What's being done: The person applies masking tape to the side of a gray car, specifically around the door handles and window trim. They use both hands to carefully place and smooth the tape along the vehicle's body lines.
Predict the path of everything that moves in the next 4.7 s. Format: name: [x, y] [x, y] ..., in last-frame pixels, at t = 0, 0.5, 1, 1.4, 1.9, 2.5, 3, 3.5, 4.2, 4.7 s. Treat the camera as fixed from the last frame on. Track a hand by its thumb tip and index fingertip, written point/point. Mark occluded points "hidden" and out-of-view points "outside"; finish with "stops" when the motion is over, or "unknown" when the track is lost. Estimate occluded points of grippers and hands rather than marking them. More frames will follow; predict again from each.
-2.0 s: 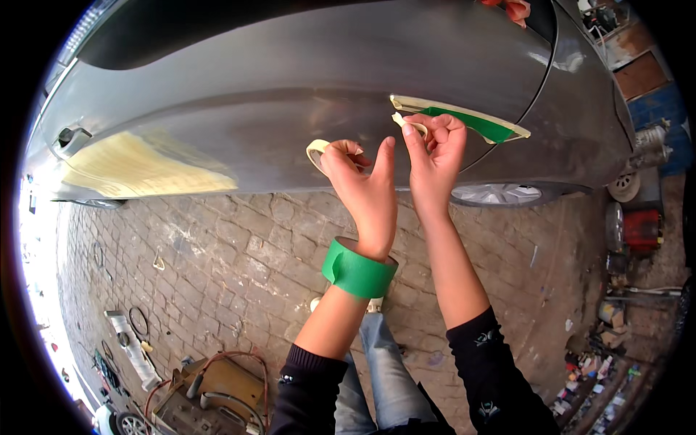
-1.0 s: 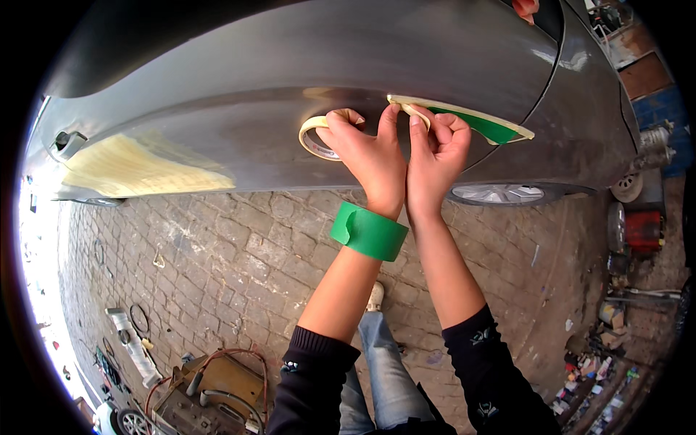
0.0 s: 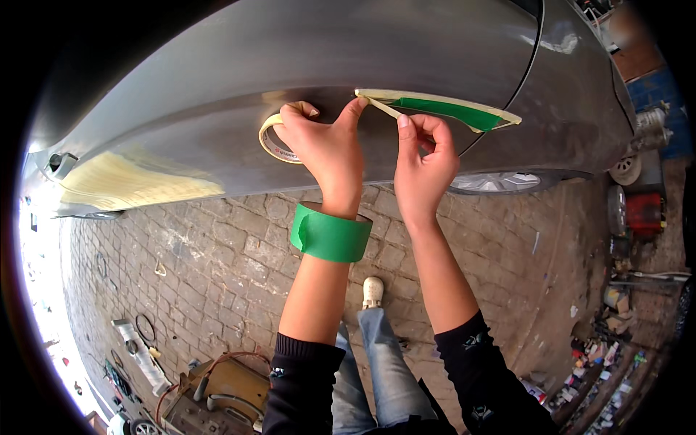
roll of cream masking tape: [282, 138] [283, 138] [315, 138] [312, 133] [314, 132] [300, 158] [308, 331] [323, 352] [311, 357] [310, 355]
strip of cream masking tape: [384, 108] [446, 141] [381, 110] [379, 108] [381, 102] stops
left hand: [360, 100]/[314, 109] [352, 102]/[317, 112] [373, 123]/[339, 132] [362, 107]/[347, 128] [365, 99]/[348, 125] [342, 130]/[318, 147] [324, 331]/[315, 331] [336, 348]/[328, 347] [323, 352]/[314, 352] [323, 350]/[314, 349]
right hand: [401, 118]/[408, 126] [451, 132]/[455, 138] [395, 113]/[404, 123] [391, 110]/[405, 116] [393, 106]/[412, 113] [416, 114]/[438, 121] [392, 99]/[424, 112] [397, 96]/[423, 111] [389, 97]/[416, 110] [384, 94]/[415, 109]

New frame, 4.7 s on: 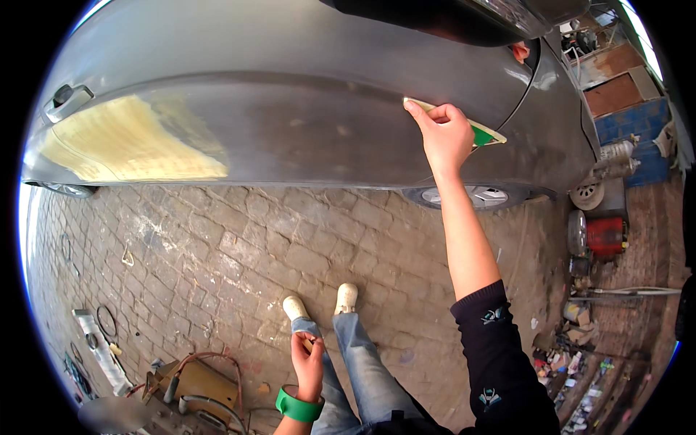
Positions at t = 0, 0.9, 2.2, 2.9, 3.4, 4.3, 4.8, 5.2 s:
roll of cream masking tape: [307, 345] [326, 303] [318, 287] [313, 279] [328, 279] [344, 278] [329, 290] [317, 290]
small piece of masking tape: hidden hidden hidden hidden hidden [349, 258] [415, 117] [409, 105]
left hand: [320, 339]/[312, 338] [331, 310]/[340, 288] [333, 306]/[297, 259] [336, 304]/[315, 254] [345, 293]/[336, 270] [336, 256]/[338, 257] [309, 275]/[312, 277] [302, 278]/[304, 279]
right hand: [409, 107]/[429, 123] [367, 280]/[362, 274] [348, 290]/[353, 283] [341, 282]/[342, 275] [352, 272]/[356, 269] [362, 265]/[368, 262] [416, 119]/[418, 120] [413, 109]/[415, 109]

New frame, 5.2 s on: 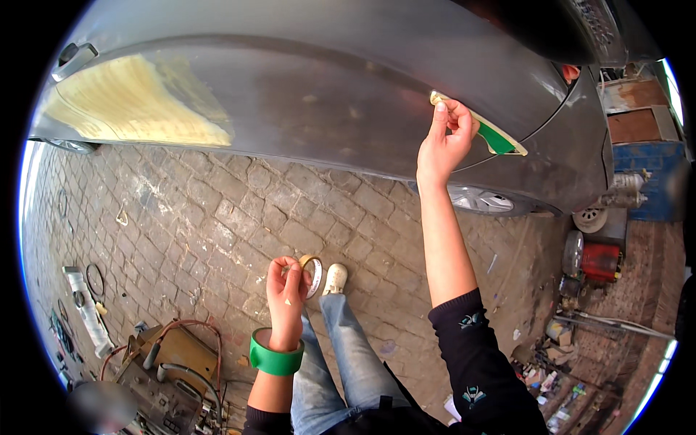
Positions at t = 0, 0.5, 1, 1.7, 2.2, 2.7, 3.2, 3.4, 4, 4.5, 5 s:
roll of cream masking tape: [309, 276] [300, 277] [292, 283] [291, 284] [293, 285] [291, 292] [296, 298] [306, 296] [308, 300] [306, 316] [315, 337]
left hand: [295, 262]/[296, 264] [287, 265]/[288, 265] [278, 270]/[280, 270] [278, 270]/[278, 272] [280, 272]/[281, 272] [277, 277]/[278, 280] [284, 286]/[283, 284] [294, 285]/[293, 283] [295, 289]/[295, 288] [295, 307]/[294, 305] [319, 343]/[308, 316]
right hand: [439, 103]/[441, 103] [435, 99]/[444, 105] [440, 95]/[448, 107] [444, 105]/[451, 114] [433, 104]/[445, 114] [449, 116]/[457, 132] [504, 148]/[493, 156] [499, 153]/[491, 161] [496, 154]/[495, 158] [506, 152]/[500, 159] [325, 335]/[322, 320]

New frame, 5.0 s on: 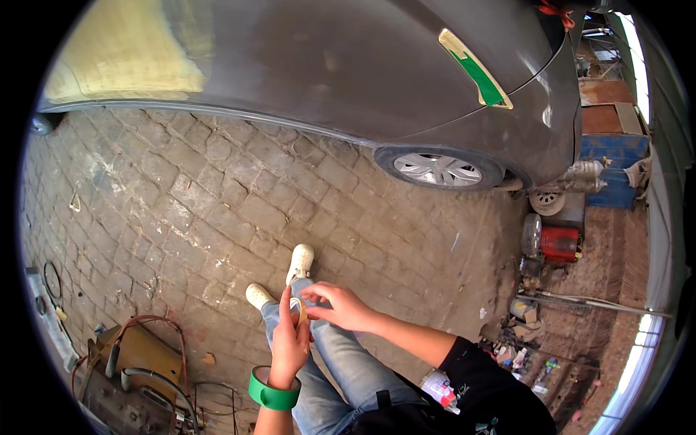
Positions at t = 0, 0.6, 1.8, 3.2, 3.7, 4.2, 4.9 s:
roll of cream masking tape: [297, 313] [309, 326] [369, 268] [342, 288] [325, 310] stops
small piece of masking tape: hidden hidden [485, 129] [471, 100] stops
left hand: [303, 320]/[287, 288] [329, 325]/[325, 320] [358, 252]/[355, 254] [334, 276]/[332, 276] [313, 296]/[312, 298] [308, 299]/[307, 301] [314, 303]/[312, 303]
right hand: [309, 309]/[303, 292] [332, 320]/[337, 316] [484, 134]/[478, 129] [467, 98]/[474, 114] [482, 108]/[486, 117] [477, 102]/[487, 106] [479, 97]/[487, 104]

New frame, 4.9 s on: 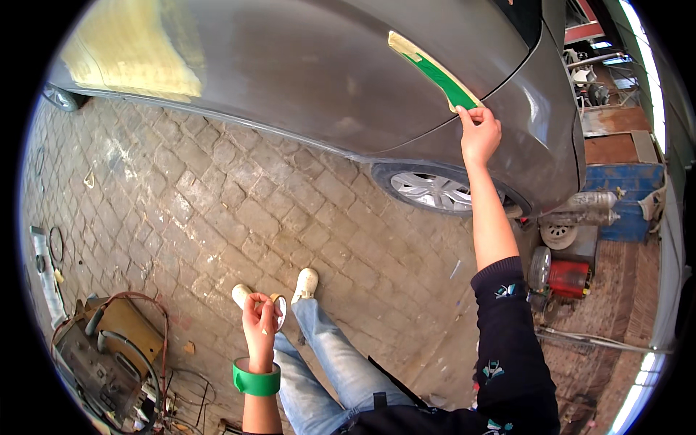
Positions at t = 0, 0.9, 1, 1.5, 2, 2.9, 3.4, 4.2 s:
roll of cream masking tape: [276, 312] [264, 321] [265, 320] [254, 326] [259, 322] [272, 324] [233, 350] [158, 392]
left hand: [268, 299]/[267, 299] [256, 307]/[254, 308] [256, 308]/[254, 308] [247, 312]/[246, 313] [251, 309]/[251, 310] [265, 316]/[265, 315] [236, 365]/[220, 346] [169, 398]/[143, 369]
right hand: [458, 109]/[467, 116] [443, 87]/[454, 99] [444, 88]/[456, 101] [441, 84]/[451, 99] [431, 74]/[441, 92] [421, 70]/[430, 92] [266, 355]/[260, 338] [163, 394]/[156, 380]

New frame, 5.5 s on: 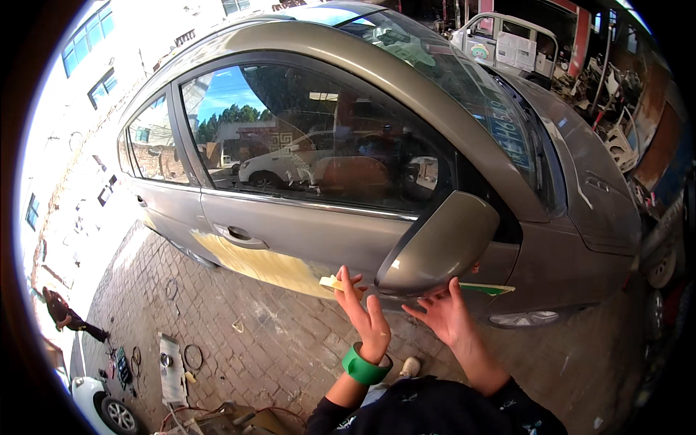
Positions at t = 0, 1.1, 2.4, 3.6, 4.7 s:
roll of cream masking tape: [339, 286] [372, 242] [332, 220] [355, 393] [310, 360]
gray car side mirror: [440, 246] [438, 239] [433, 221] stops
left hand: [371, 293]/[345, 268] [353, 260]/[371, 256] [330, 225]/[328, 214] [356, 399]/[360, 380] [311, 360]/[310, 346]
right hand: [454, 279]/[425, 275] [431, 269]/[403, 262] [393, 298]/[392, 296] [368, 386]/[370, 382] [493, 242]/[518, 241]

